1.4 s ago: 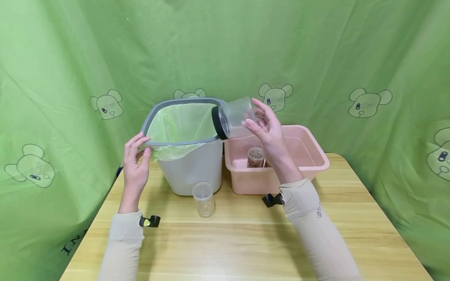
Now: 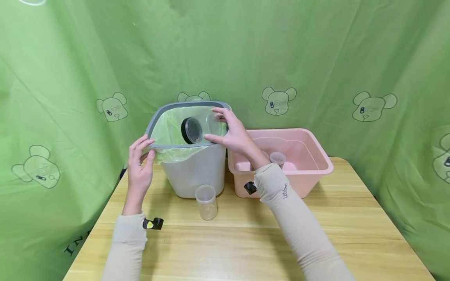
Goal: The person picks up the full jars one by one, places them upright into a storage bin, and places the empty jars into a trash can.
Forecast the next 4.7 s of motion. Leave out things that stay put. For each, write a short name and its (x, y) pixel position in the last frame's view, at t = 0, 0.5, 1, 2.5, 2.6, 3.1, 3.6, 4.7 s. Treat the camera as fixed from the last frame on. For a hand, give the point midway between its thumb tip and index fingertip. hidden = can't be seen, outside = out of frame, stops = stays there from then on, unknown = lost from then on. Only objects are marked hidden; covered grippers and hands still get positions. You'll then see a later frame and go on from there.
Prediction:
empty clear jar with clear lid: (207, 202) (207, 202) (207, 202) (207, 202) (207, 202) (206, 206) (208, 206) (207, 189)
right hand: (220, 123) (221, 123) (225, 123) (217, 192) (216, 194) (214, 197) (216, 196) (221, 180)

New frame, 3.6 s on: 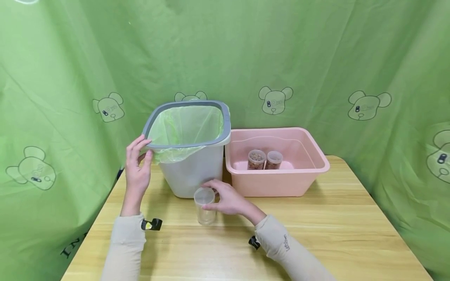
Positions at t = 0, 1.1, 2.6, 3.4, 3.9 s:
empty clear jar with clear lid: (205, 205) (205, 189) (215, 138) (207, 124) (206, 128)
right hand: (214, 195) (219, 179) (242, 128) (235, 119) (226, 124)

